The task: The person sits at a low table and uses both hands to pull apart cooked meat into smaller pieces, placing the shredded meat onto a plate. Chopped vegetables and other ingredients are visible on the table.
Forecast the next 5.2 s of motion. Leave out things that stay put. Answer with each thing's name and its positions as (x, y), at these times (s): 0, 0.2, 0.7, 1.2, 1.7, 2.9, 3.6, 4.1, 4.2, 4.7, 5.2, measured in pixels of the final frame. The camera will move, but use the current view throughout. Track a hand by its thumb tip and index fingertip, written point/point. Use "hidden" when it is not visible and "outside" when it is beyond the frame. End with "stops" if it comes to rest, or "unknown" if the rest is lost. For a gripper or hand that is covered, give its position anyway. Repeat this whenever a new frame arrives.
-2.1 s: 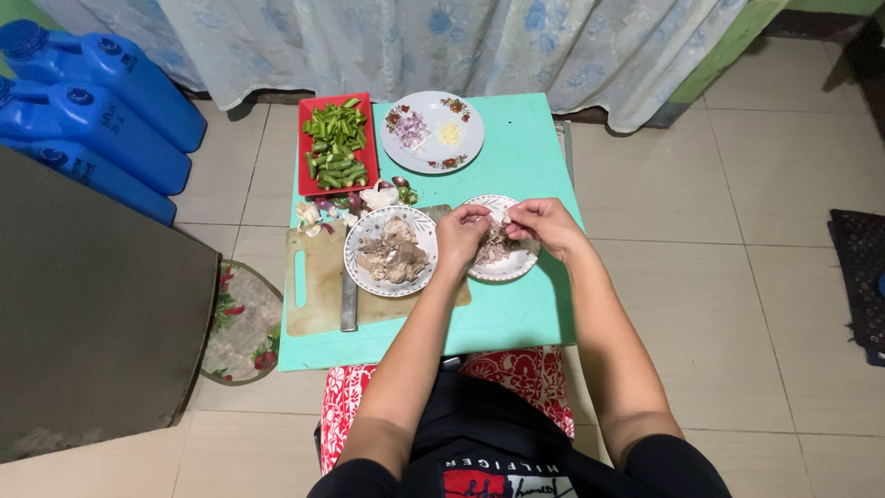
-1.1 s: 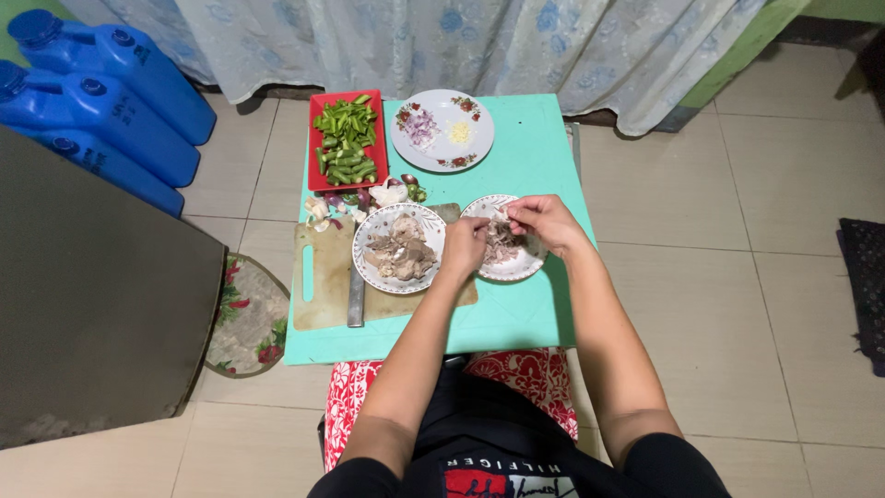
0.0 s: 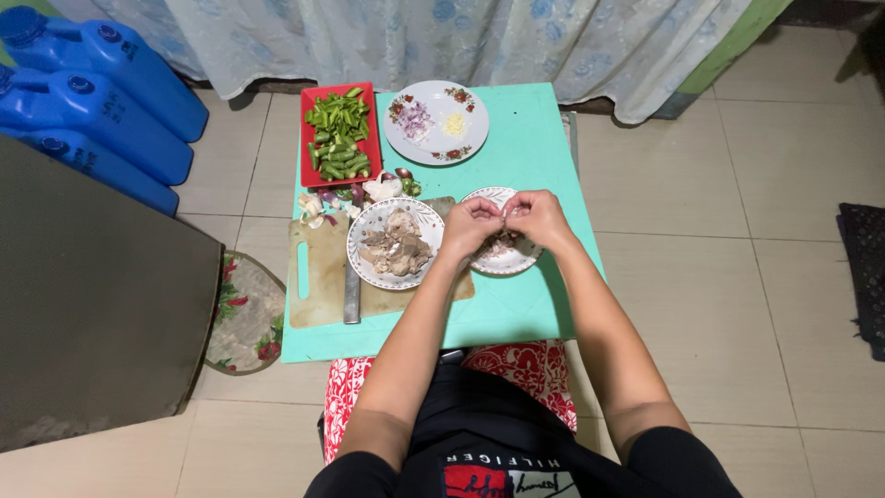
small shred of cooked meat: (502, 217) (496, 220) (493, 221) (505, 221) (487, 228) hidden hidden hidden hidden hidden hidden
large pale chunk of cooked meat: (400, 223) (400, 223) (400, 223) (400, 223) (400, 223) (389, 219) (382, 220) (371, 203) (369, 205) (362, 211) (369, 210)
left hand: (503, 221)/(499, 214) (482, 215)/(488, 210) (478, 216)/(482, 211) (501, 222)/(497, 218) (475, 221)/(482, 218) (366, 222)/(367, 216) (382, 225)/(381, 213) (382, 211)/(374, 198) (379, 213)/(371, 201) (377, 219)/(376, 201) (383, 218)/(381, 200)
right hand: (510, 220)/(508, 216) (520, 225)/(506, 220) (508, 229)/(507, 225) (512, 217)/(508, 212) (498, 234)/(494, 235) (395, 233)/(406, 214) (396, 229)/(401, 214) (390, 213)/(391, 202) (385, 213)/(386, 202) (381, 218)/(377, 205) (392, 211)/(385, 200)

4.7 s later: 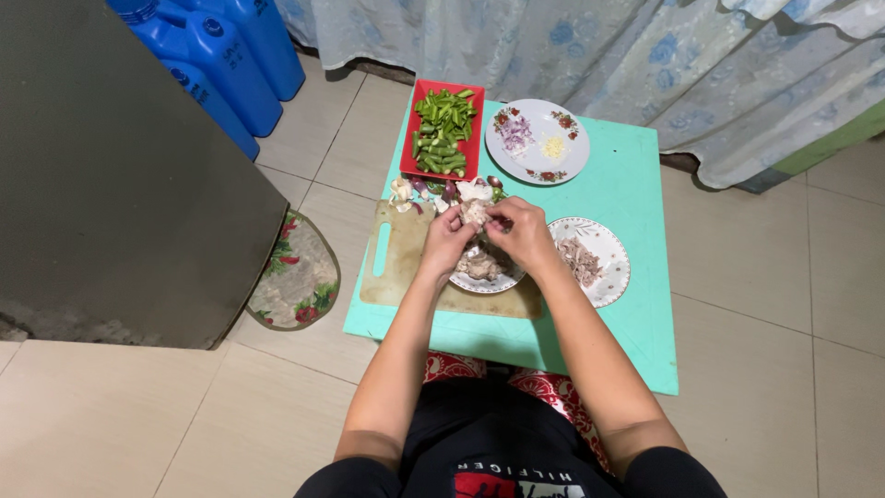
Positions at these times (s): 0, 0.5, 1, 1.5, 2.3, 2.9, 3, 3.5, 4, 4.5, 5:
large pale chunk of cooked meat: (474, 213) (480, 214) (486, 214) (481, 216) (511, 222) (559, 232) (563, 234) (577, 234) (580, 234) (585, 237) (576, 234)
left hand: (476, 223)/(479, 205) (482, 223)/(484, 205) (484, 224)/(485, 205) (483, 225)/(485, 212) (512, 228)/(517, 219) (556, 237)/(559, 228) (560, 237)/(562, 228) (567, 238)/(572, 229) (570, 238)/(575, 228) (575, 238)/(580, 229) (563, 234)/(570, 228)
right hand: (488, 225)/(488, 211) (498, 220)/(495, 208) (505, 213)/(504, 207) (493, 228)/(490, 213) (529, 232)/(524, 218) (574, 238)/(576, 228) (580, 237)/(580, 227) (609, 238)/(599, 229) (614, 237)/(601, 230) (606, 244)/(601, 238) (615, 242)/(613, 233)

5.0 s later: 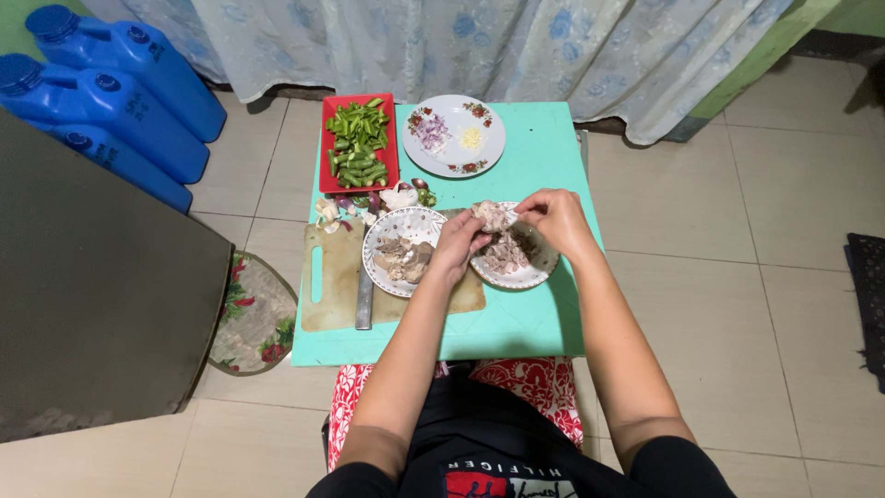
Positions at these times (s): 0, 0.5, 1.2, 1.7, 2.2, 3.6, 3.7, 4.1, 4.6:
right hand: (524, 217)/(521, 208) (518, 210)/(515, 204) (505, 219)/(504, 209) (521, 217)/(516, 211) (531, 220)/(519, 207) (510, 219)/(511, 211) (518, 216)/(517, 208) (528, 209)/(522, 206) (518, 214)/(514, 214)

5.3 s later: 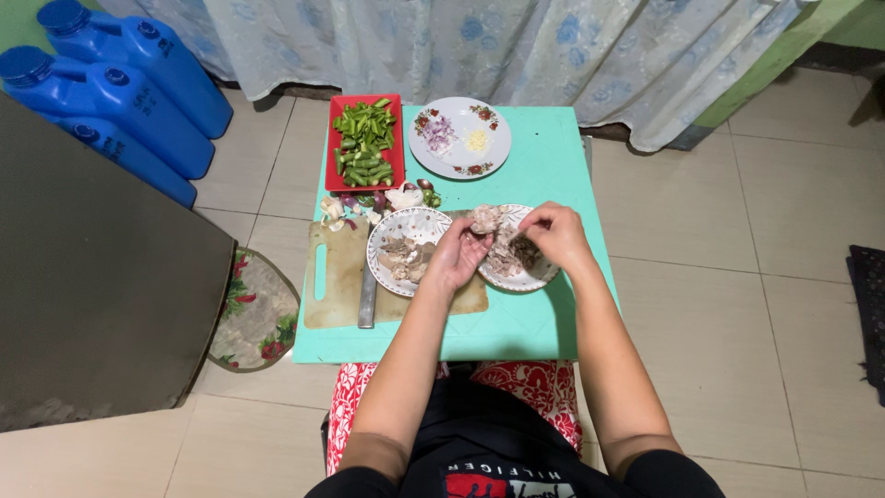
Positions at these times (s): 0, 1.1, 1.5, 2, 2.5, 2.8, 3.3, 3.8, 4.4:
large pale chunk of cooked meat: (484, 220) (500, 210) (498, 216) (493, 219) (496, 222) (482, 220) (482, 223) (494, 228) (499, 228)
left hand: (471, 219)/(480, 223) (501, 223)/(489, 207) (503, 229)/(490, 214) (504, 231)/(478, 204) (504, 234)/(483, 204) (493, 233)/(473, 200) (497, 236)/(477, 200) (505, 242)/(495, 205) (509, 244)/(501, 209)
right hand: (529, 229)/(524, 224) (509, 221)/(514, 205) (512, 219)/(515, 207) (517, 220)/(518, 211) (523, 209)/(520, 212) (530, 215)/(524, 212) (527, 233)/(522, 226) (510, 225)/(508, 212) (523, 225)/(521, 215)

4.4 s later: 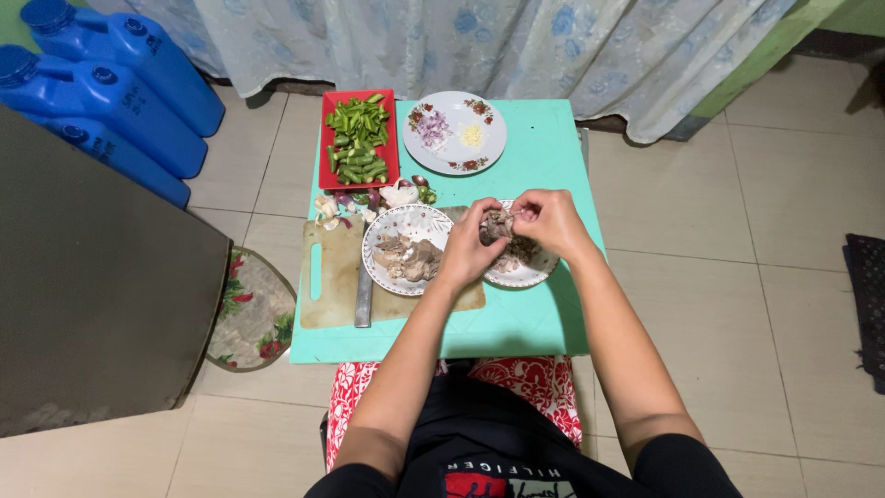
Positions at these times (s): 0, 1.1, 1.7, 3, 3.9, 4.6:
left hand: (506, 240)/(497, 205) (496, 236)/(483, 215) (492, 239)/(502, 220) (496, 236)/(477, 222) (504, 244)/(489, 219) (490, 243)/(475, 218)

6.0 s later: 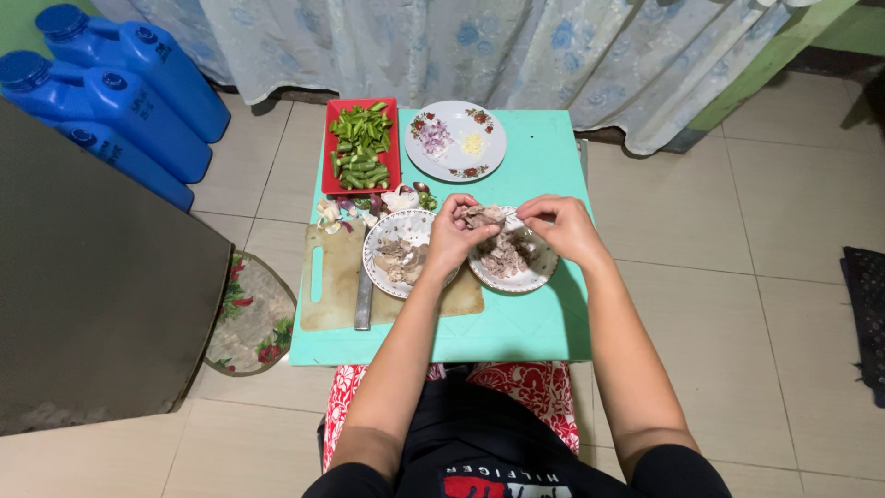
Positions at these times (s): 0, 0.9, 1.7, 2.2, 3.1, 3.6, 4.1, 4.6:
large pale chunk of cooked meat: (480, 217) (480, 215) (406, 236) (402, 240) hidden hidden hidden hidden
left hand: (496, 228)/(476, 205) (489, 238)/(479, 190) (387, 255)/(383, 242) (380, 242)/(376, 239) (373, 236)/(373, 231) (387, 230)/(386, 221) (385, 224)/(383, 213) (385, 224)/(385, 210)
right hand: (527, 221)/(521, 215) (506, 217)/(497, 213) (418, 231)/(421, 220) (420, 248)/(414, 243) (398, 258)/(393, 243) (403, 222)/(404, 223) (415, 226)/(414, 220) (401, 222)/(398, 212)

